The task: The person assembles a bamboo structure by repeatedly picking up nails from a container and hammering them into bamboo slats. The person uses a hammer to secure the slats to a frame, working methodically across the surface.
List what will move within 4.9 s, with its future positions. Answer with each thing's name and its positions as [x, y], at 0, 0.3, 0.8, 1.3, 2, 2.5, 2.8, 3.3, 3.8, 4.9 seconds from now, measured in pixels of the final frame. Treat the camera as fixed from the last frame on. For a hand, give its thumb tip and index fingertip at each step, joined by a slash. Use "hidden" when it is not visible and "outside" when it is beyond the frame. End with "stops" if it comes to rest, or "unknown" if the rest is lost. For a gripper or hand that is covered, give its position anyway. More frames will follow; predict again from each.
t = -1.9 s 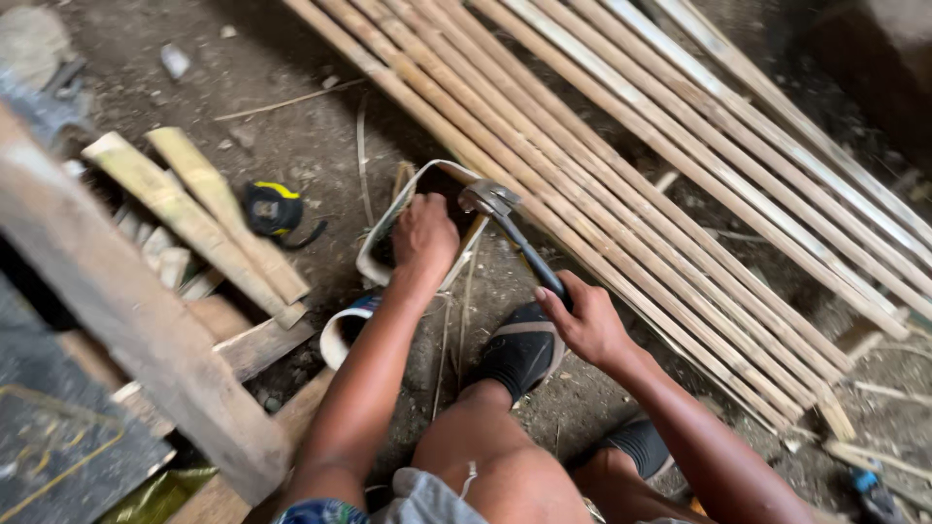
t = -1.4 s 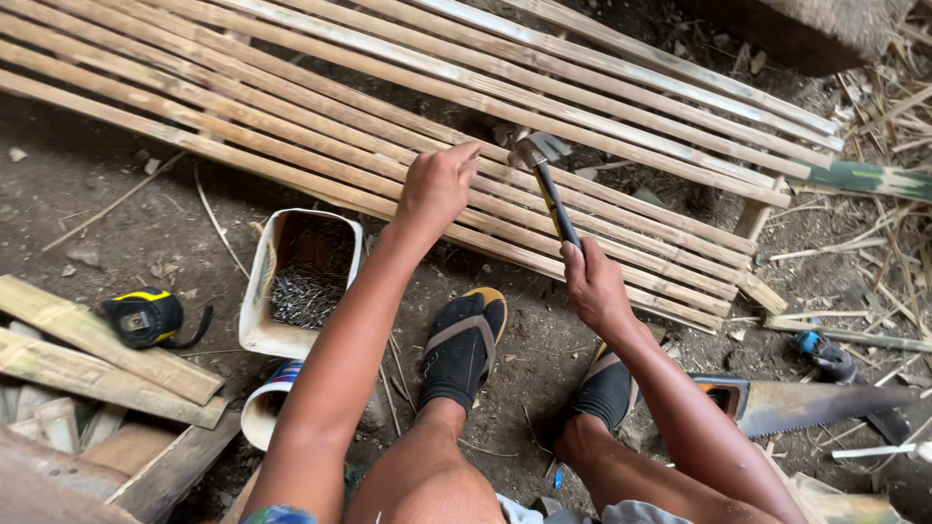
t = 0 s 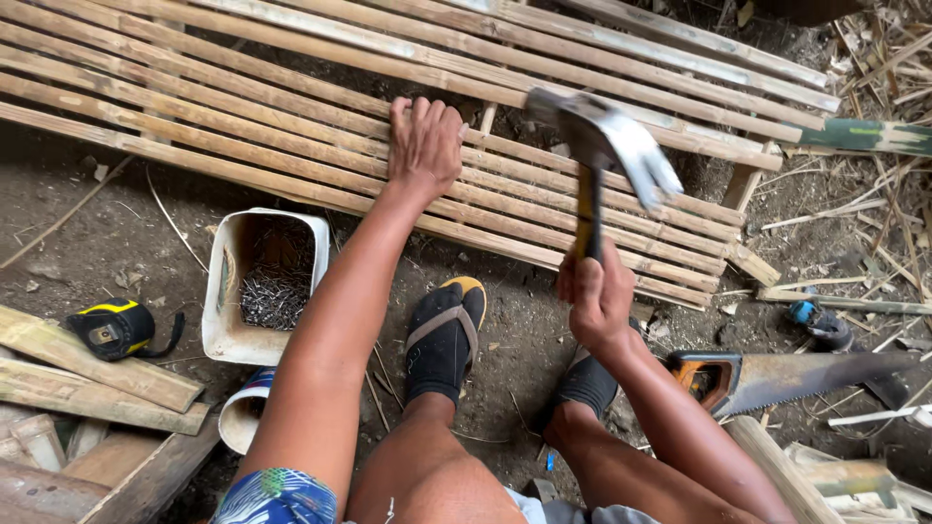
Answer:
claw hammer with yellow and black handle: [590, 196] [565, 188] [535, 185] [549, 157] [523, 173] [409, 193] [359, 241] [527, 210] [642, 252] [659, 247]
tan bamboo slat: [524, 61] [524, 61] [524, 61] [524, 61] [524, 61] [524, 61] [524, 61] [524, 61] [595, 53] [544, 104]
small metal nail: hidden hidden hidden hidden hidden hidden hidden [449, 208] [641, 104] hidden
left hand: [455, 118]/[450, 128] [450, 125]/[450, 133] [450, 125]/[449, 130] [447, 127]/[448, 129] [452, 123]/[451, 125] [279, 214]/[280, 208] [269, 240]/[292, 252] [451, 202]/[438, 197] [631, 106]/[635, 102] [551, 66]/[548, 70]
right hand: [587, 264]/[569, 260] [567, 245]/[544, 262] [545, 222]/[529, 248] [551, 214]/[546, 224] [541, 214]/[545, 226] [425, 253]/[447, 269] [370, 287]/[399, 293] [551, 258]/[562, 272] [693, 278]/[716, 258] [796, 202]/[790, 201]

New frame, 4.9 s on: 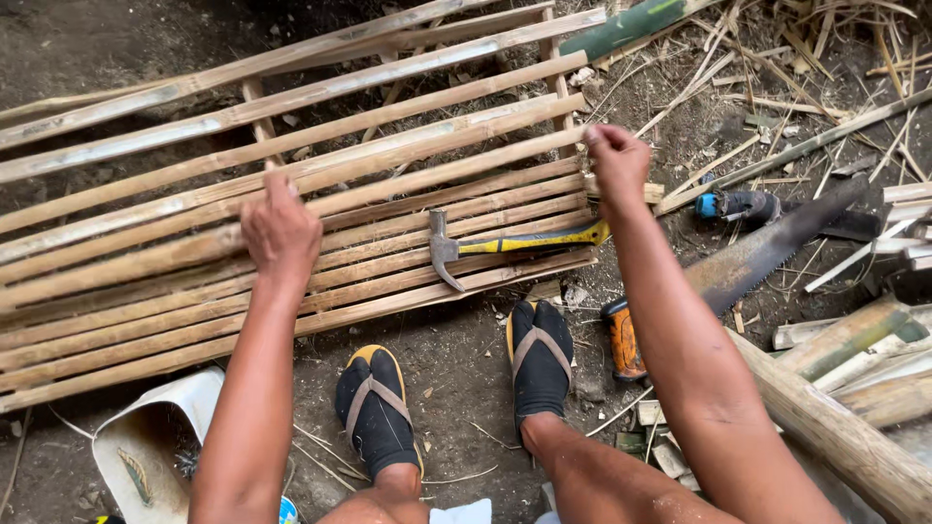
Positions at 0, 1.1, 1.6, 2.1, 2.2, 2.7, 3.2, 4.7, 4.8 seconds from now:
claw hammer with yellow and black handle: [507, 243] [493, 245] [597, 216] [631, 191] [599, 183] [593, 189] [592, 190] [414, 225] [340, 275]
tan bamboo slat: [306, 214] [327, 203] [332, 195] [335, 196] [330, 194] [322, 201] [320, 198] [199, 258] [199, 258]
left hand: [281, 185]/[286, 185] [543, 120]/[542, 108] [550, 134]/[551, 133] [558, 130]/[556, 129] [556, 131]/[554, 131] [521, 130]/[505, 146] [519, 129]/[502, 148] [306, 259]/[293, 238] [206, 350]/[182, 336]
right hand: [588, 129]/[586, 129] [534, 248]/[542, 218] [610, 257]/[607, 268] [621, 222]/[620, 232] [613, 216]/[618, 226] [599, 222]/[608, 232] [596, 220]/[603, 236] [426, 278]/[445, 281] [359, 329]/[382, 325]

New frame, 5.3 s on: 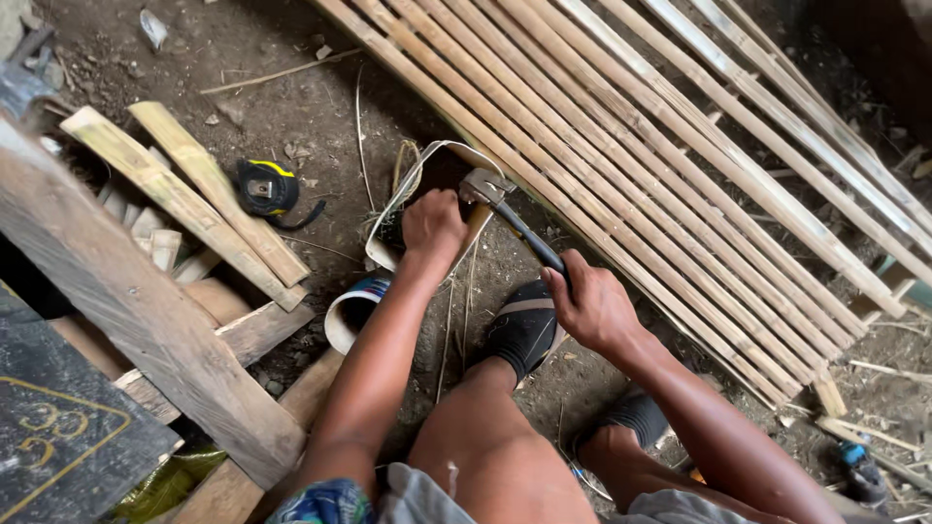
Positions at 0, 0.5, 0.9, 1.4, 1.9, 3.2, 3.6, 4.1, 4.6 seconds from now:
claw hammer with yellow and black handle: [521, 230] [680, 199] [753, 212] [743, 232] [736, 224] [739, 215] [873, 253] [718, 228] [666, 227]
tan bamboo slat: [663, 146] [663, 146] [663, 146] [617, 110] [613, 109] [596, 97] [590, 92] [597, 101] [666, 159]
small metal nail: hidden [578, 186] [700, 159] [698, 171] [698, 160] hidden [676, 161] hidden hidden
left hand: [449, 211]/[444, 213] [578, 175]/[569, 173] [708, 161]/[688, 157] [700, 165]/[697, 161] [702, 165]/[698, 160] [663, 145]/[658, 139] [666, 142]/[662, 137] [659, 148]/[657, 142] [473, 184]/[474, 177]
right hand: [547, 272]/[562, 275] [670, 252]/[668, 264] [738, 250]/[735, 272] [731, 275]/[725, 293] [721, 268]/[715, 284] [737, 257]/[733, 264] [789, 270]/[777, 262] [714, 273]/[719, 275] [609, 248]/[622, 226]

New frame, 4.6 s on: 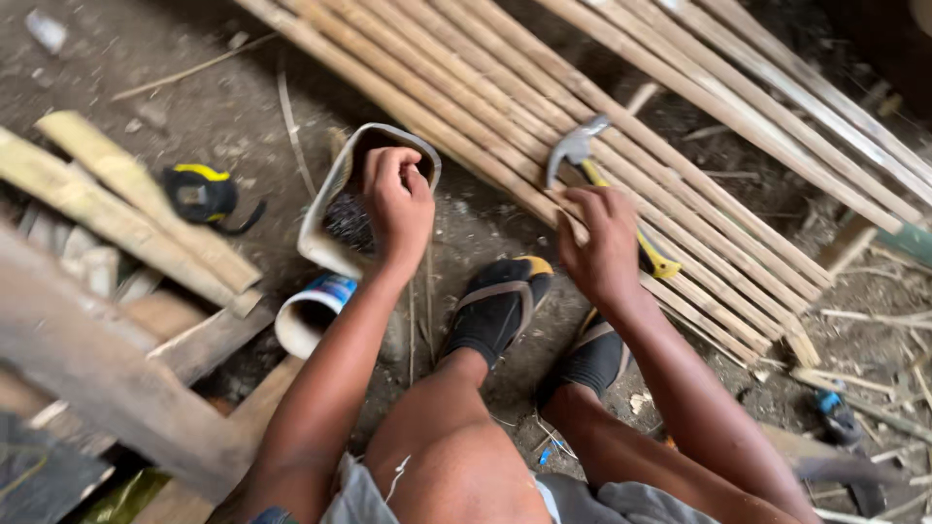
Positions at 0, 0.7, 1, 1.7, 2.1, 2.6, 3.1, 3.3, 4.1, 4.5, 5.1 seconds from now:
claw hammer with yellow and black handle: [604, 189] [604, 189] [657, 225] [867, 319] outside outside [926, 301] [927, 304] outside outside outside
brownish bamboo slat: hidden hidden hidden outside outside [847, 22] [863, 31] [840, 33] outside [828, 122] [759, 106]
small metal nail: hidden hidden hidden [797, 144] [812, 113] hidden hidden hidden hidden hidden hidden
left hand: [415, 169]/[415, 162] [396, 189]/[400, 200] [469, 185]/[456, 184] [793, 139]/[796, 137] [806, 107]/[811, 107] [823, 65]/[811, 68] [872, 18]/[857, 27] [846, 17]/[853, 29] [834, 120]/[800, 134] [807, 117]/[780, 127] [781, 64]/[771, 75]
right hand: [559, 222]/[568, 198] [503, 222]/[503, 211] [589, 229]/[615, 198] [797, 339]/[805, 346] [861, 336]/[851, 348] [863, 319]/[853, 332] [845, 320]/[837, 330] [844, 322]/[834, 333] outside outside [896, 260]/[900, 275]

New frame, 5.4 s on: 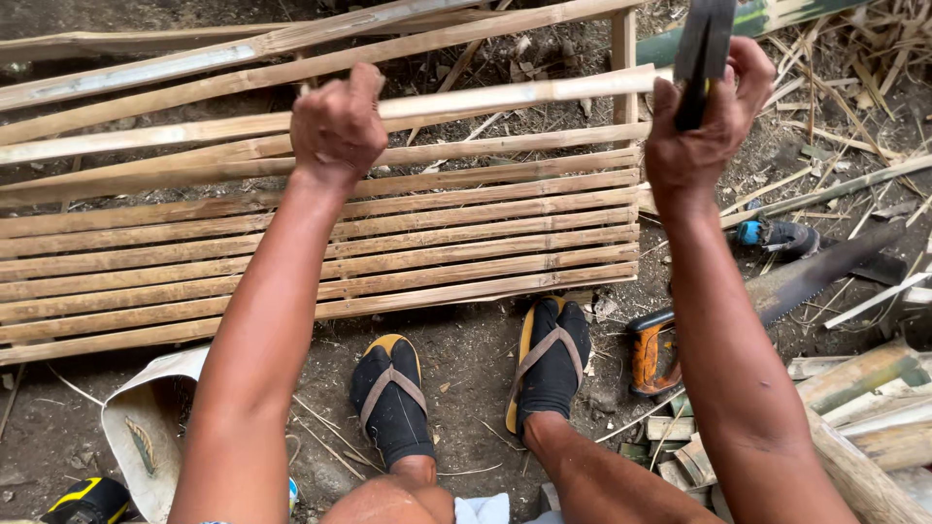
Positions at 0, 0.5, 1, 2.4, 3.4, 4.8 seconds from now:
claw hammer with yellow and black handle: [699, 76] [634, 104] [677, 94] [759, 159] [724, 193] [664, 223]
bamboo slat with a whitish side: [335, 115] [331, 181] [333, 170] [427, 146] [441, 153] [165, 292]
left hand: [364, 68]/[365, 74] [384, 132]/[383, 142] [372, 121]/[371, 131] [635, 119]/[628, 119] [621, 117]/[594, 136] [530, 160]/[493, 161]
right hand: [652, 74]/[670, 81] [603, 151]/[614, 140] [635, 128]/[646, 124] [730, 209]/[707, 216] [713, 235]/[693, 251] [660, 265]/[653, 279]

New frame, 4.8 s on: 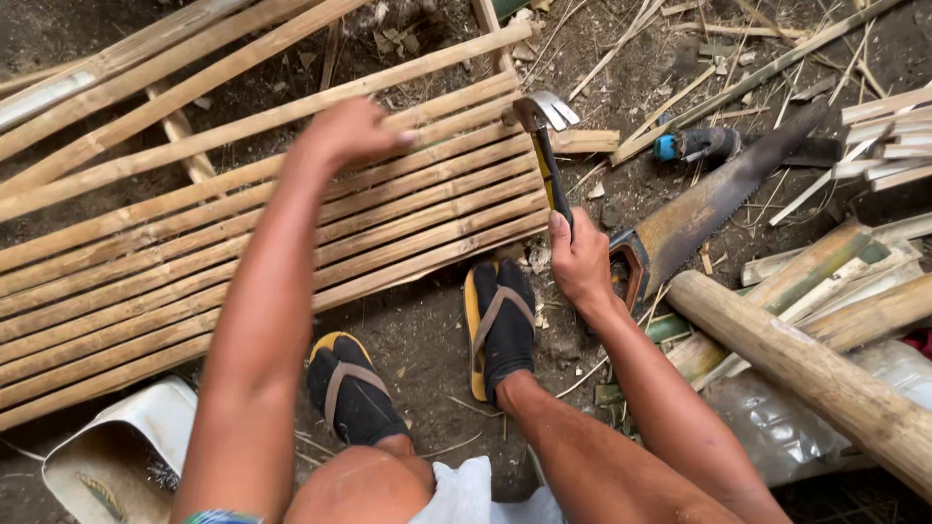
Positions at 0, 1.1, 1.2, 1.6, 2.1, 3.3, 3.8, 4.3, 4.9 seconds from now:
claw hammer with yellow and black handle: [550, 167] [252, 296] [181, 370] [123, 470] [194, 320] [246, 251] [230, 249] [168, 241] [246, 263]
bamboo slat with a whitish side: [262, 169] [262, 169] [262, 169] [262, 169] [262, 169] [103, 260] [95, 254] [85, 259] [80, 274]
left hand: [412, 138]/[379, 147] [37, 434]/[31, 423] [63, 482]/[70, 472] [151, 441]/[160, 437] [81, 472]/[81, 469] [189, 216]/[187, 217] [167, 229]/[163, 227] [165, 227]/[158, 224] [149, 246]/[130, 233]
right hand: [556, 209]/[558, 225] [303, 332]/[330, 318] [237, 389]/[266, 365] [165, 478]/[193, 447] [235, 356]/[272, 344] [283, 287]/[307, 275] [276, 301]/[299, 291] [235, 313]/[255, 304] [278, 291]/[296, 279]

